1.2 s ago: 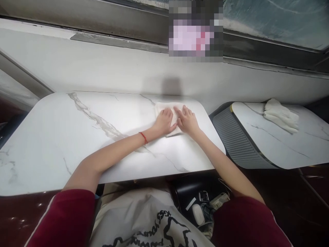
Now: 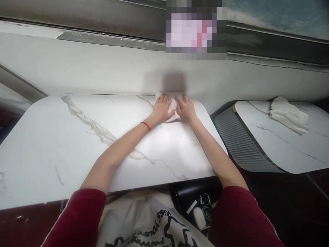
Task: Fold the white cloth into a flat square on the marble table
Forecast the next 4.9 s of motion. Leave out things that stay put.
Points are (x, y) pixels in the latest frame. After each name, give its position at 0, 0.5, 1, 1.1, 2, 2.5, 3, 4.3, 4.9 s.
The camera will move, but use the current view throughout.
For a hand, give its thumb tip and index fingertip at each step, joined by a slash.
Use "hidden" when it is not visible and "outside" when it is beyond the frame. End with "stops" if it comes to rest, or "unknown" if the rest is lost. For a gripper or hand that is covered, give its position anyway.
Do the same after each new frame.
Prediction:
folded white cloth: (172, 106) (171, 113) (188, 138) (193, 145) (186, 116) (178, 105) (178, 105) (165, 149) (153, 114)
left hand: (173, 110)/(170, 101) (174, 118)/(170, 106) (193, 146)/(188, 130) (199, 156)/(193, 137) (190, 124)/(186, 109) (181, 112)/(177, 99) (180, 112)/(177, 99) (166, 159)/(164, 141) (154, 120)/(151, 109)
right hand: (179, 106)/(176, 98) (176, 112)/(176, 104) (195, 139)/(194, 129) (201, 147)/(200, 136) (191, 115)/(190, 107) (182, 104)/(182, 96) (182, 104)/(181, 97) (170, 148)/(169, 134) (156, 114)/(158, 105)

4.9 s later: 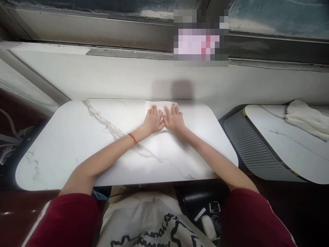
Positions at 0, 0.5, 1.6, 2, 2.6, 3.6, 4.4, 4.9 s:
folded white cloth: (161, 116) (157, 108) (146, 129) (125, 160) (113, 142) (115, 107) (114, 117) (102, 150)
left hand: (162, 121)/(159, 111) (159, 112)/(156, 104) (142, 133)/(143, 126) (122, 157)/(124, 146) (110, 142)/(109, 136) (115, 105)/(116, 99) (115, 119)/(114, 111) (96, 147)/(99, 140)
right hand: (164, 116)/(166, 107) (161, 108)/(161, 100) (145, 132)/(147, 119) (126, 173)/(124, 152) (111, 148)/(116, 127) (115, 111)/(118, 97) (115, 125)/(117, 109) (96, 161)/(101, 139)

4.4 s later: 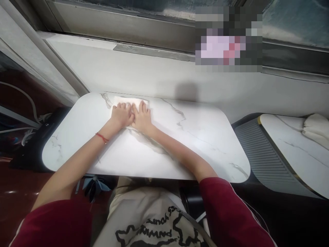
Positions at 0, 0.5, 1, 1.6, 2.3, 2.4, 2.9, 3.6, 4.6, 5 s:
folded white cloth: (131, 112) (118, 141) (82, 146) (112, 106) (124, 101) (124, 103) (133, 143) (142, 143) (165, 106) (164, 108)
left hand: (132, 114)/(130, 106) (114, 138)/(116, 131) unknown
right hand: (131, 119)/(134, 104) (113, 151)/(119, 131) (84, 160)/(83, 137) (113, 116)/(114, 104) (126, 108)/(127, 99) (127, 111)/(128, 101) (135, 151)/(136, 137) (141, 143)/(146, 129) (169, 104)/(171, 96) (169, 107)/(169, 99)

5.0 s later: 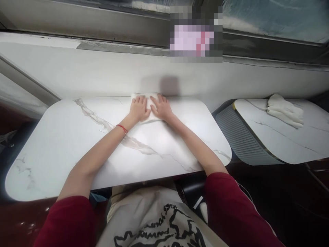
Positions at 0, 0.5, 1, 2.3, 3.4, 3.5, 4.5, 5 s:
folded white cloth: (148, 107) (161, 137) (172, 150) (175, 104) (186, 127) (191, 133) (189, 114) (177, 105)
left hand: (147, 109)/(146, 102) (165, 138)/(163, 126) (174, 154)/(176, 140) (175, 104)/(174, 99) (191, 128)/(189, 121) (196, 134)/(194, 127) (188, 121)/(188, 110) (176, 110)/(176, 100)
right hand: (151, 106)/(151, 97) (167, 135)/(164, 123) (177, 148)/(174, 133) (178, 101)/(178, 94) (193, 126)/(191, 118) (198, 133)/(196, 123) (192, 113)/(191, 105) (180, 102)/(179, 96)

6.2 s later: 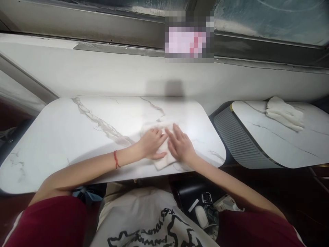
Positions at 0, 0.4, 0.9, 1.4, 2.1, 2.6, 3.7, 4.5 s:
folded white cloth: (163, 145) (159, 158) (147, 125) (139, 107) (137, 105) (136, 105) (116, 157) (97, 115)
left hand: (166, 151)/(161, 138) (160, 162)/(158, 142) (146, 128)/(145, 117) (137, 111)/(137, 104) (138, 114)/(136, 101) (134, 112)/(135, 101) (98, 157)/(106, 155) (96, 117)/(94, 113)
right hand: (169, 141)/(165, 128) (162, 155)/(160, 138) (150, 124)/(149, 113) (141, 108)/(142, 98) (139, 104)/(140, 96) (139, 104)/(140, 96) (111, 170)/(115, 147) (101, 124)/(101, 110)

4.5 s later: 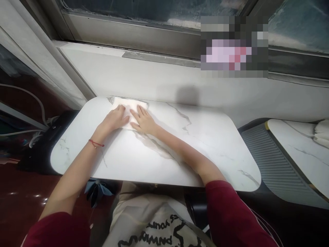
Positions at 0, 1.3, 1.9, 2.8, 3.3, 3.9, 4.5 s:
folded white cloth: (129, 114) (108, 151) (139, 121) (146, 106) (148, 114) (169, 167) (177, 140)
left hand: (129, 116)/(126, 111) (118, 135)/(111, 136) (136, 120)/(138, 118) (144, 107)/(146, 102) (147, 116)/(147, 110) (169, 163)/(168, 155) (180, 144)/(176, 131)
right hand: (130, 123)/(131, 110) (99, 160)/(107, 147) (138, 125)/(136, 118) (150, 108)/(148, 102) (152, 115)/(150, 109) (172, 161)/(170, 155) (182, 139)/(180, 129)

